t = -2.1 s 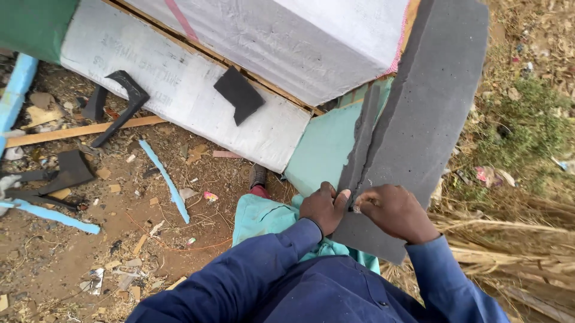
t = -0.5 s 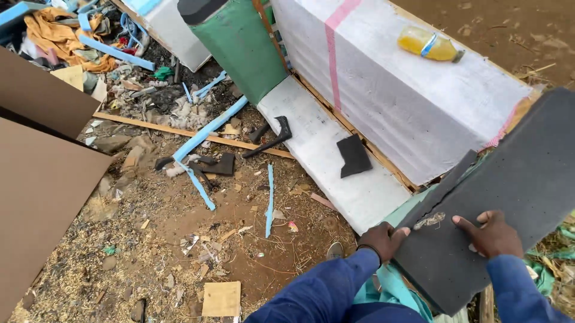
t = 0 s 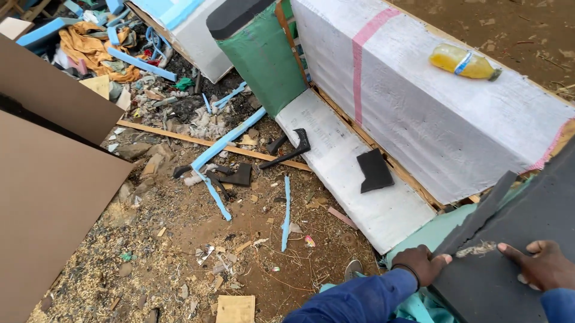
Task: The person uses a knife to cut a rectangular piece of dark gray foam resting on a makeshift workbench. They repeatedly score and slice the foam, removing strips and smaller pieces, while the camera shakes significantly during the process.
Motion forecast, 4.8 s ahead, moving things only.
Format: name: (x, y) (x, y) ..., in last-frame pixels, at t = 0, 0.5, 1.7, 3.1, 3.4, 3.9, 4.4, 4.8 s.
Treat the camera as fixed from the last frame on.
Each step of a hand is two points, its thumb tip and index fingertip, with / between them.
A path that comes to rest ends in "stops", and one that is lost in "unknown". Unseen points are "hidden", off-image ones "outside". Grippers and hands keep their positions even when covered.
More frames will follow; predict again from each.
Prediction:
long-bladed knife: (474, 250) (474, 250) (477, 245) (460, 266) (462, 273) (465, 284) (467, 295) (495, 305)
dark gray foam strip: (479, 215) (476, 219) (481, 227) (469, 238) (471, 241) (457, 249) (447, 252) (409, 250)
left hand: (452, 256)/(428, 261) (452, 254)/(430, 265) (441, 257)/(434, 261) (448, 256)/(431, 268) (447, 257)/(432, 265) (432, 257)/(424, 259) (429, 258)/(419, 258) (404, 255)/(400, 264)
right hand: (497, 241)/(534, 247) (504, 252)/(515, 242) (475, 243)/(469, 241) (450, 272)/(457, 281) (454, 273)/(459, 281) (465, 289)/(459, 287) (470, 307)/(462, 300) (501, 316)/(498, 317)

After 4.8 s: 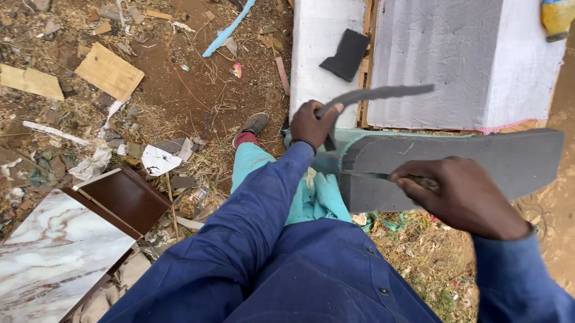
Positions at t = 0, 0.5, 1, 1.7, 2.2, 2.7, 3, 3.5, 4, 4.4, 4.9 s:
long-bladed knife: (386, 177) (458, 123) (448, 149) (459, 153) (471, 160) (484, 179) (452, 191) (408, 206) (404, 206) (401, 205) hidden
dark gray foam strip: (367, 93) (296, 53) (229, 152) stops
left hand: (340, 108)/(325, 116) (274, 102)/(252, 99) (379, 150)/(369, 124) (379, 164)/(377, 134) (374, 156)/(367, 126) (409, 177)/(436, 147) (420, 185)/(453, 159) (422, 184)/(457, 158) (431, 186)/(462, 160) (411, 180)/(446, 154) (414, 184)/(446, 155)
right hand: (394, 181)/(386, 182) (483, 152)/(477, 138) (420, 172)/(431, 159) (422, 175)/(434, 162) (432, 182)/(446, 170) (439, 193)/(450, 182) (399, 209)/(393, 206) (413, 199)/(395, 202) (424, 203)/(401, 206) (405, 197)/(387, 200) (405, 200)/(385, 203)

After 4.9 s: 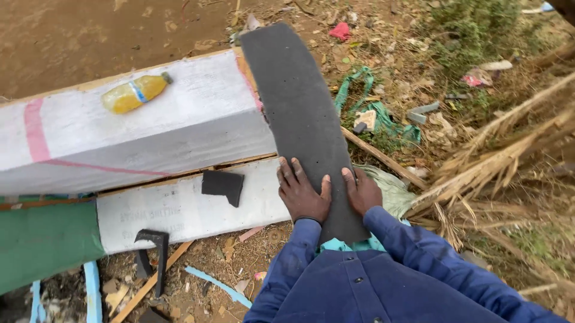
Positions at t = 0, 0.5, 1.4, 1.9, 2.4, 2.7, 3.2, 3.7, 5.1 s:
long-bladed knife: hidden hidden (439, 109) (399, 103) (306, 78) (273, 159) (307, 199) (342, 256) (357, 254)
left hand: (327, 178)/(293, 160) (328, 173)/(293, 159) (295, 176)/(281, 195) (300, 176)/(289, 198) (298, 172)/(290, 194) (301, 172)/(288, 191) (344, 216)/(340, 229) (347, 232)/(343, 226) (343, 241)/(345, 235)
right hand: (344, 170)/(350, 174) (348, 174)/(355, 176) (428, 106)/(425, 111) (395, 103)/(398, 106) (333, 88)/(320, 75) (296, 153)/(281, 151) (305, 188)/(300, 192) (333, 261)/(338, 250) (354, 262)/(354, 253)

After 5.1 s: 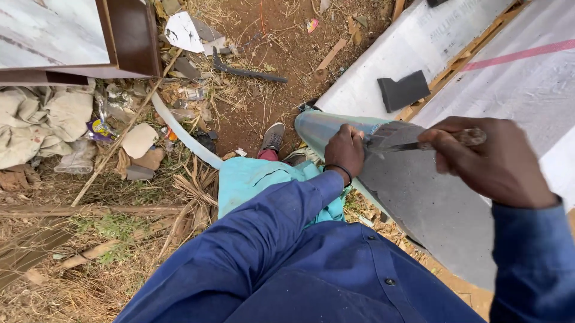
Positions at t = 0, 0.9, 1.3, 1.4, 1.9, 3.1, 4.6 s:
long-bladed knife: (419, 145) (376, 170) (396, 183) (401, 190) (401, 208) (401, 224) (416, 238)
thin dark gray foam strip: (370, 148) (359, 157) (360, 162) (361, 162) (355, 174) (353, 187) (353, 194)
left hand: (357, 130)/(356, 137) (371, 144)/(345, 131) (367, 166)/(342, 158) (365, 167)/(338, 160) (356, 169)/(336, 163) (346, 174)/(326, 171) (344, 173)/(325, 159)
right hand: (426, 137)/(417, 143) (372, 173)/(365, 165) (405, 196)/(398, 182) (416, 206)/(403, 191) (416, 219)/(399, 205) (419, 234)/(406, 220) (442, 253)/(419, 232)

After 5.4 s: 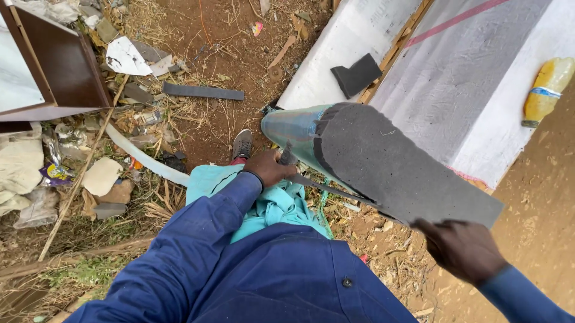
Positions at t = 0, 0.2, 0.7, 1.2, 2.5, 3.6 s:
long-bladed knife: (409, 225) (399, 215) (406, 222) (411, 224) (443, 241) (431, 230)
thin dark gray foam strip: (319, 185) (324, 184) (326, 185) (327, 188) (336, 190) (336, 188)
left hand: (299, 169)/(281, 169) (300, 167)/(283, 166) (301, 164)/(282, 155) (297, 167)/(277, 157) (297, 158)/(279, 143) (297, 159)/(279, 145)
right hand: (426, 235)/(413, 222) (415, 224)/(405, 213) (427, 233)/(410, 218) (430, 233)/(416, 221) (464, 255)/(446, 239) (437, 235)/(431, 228)

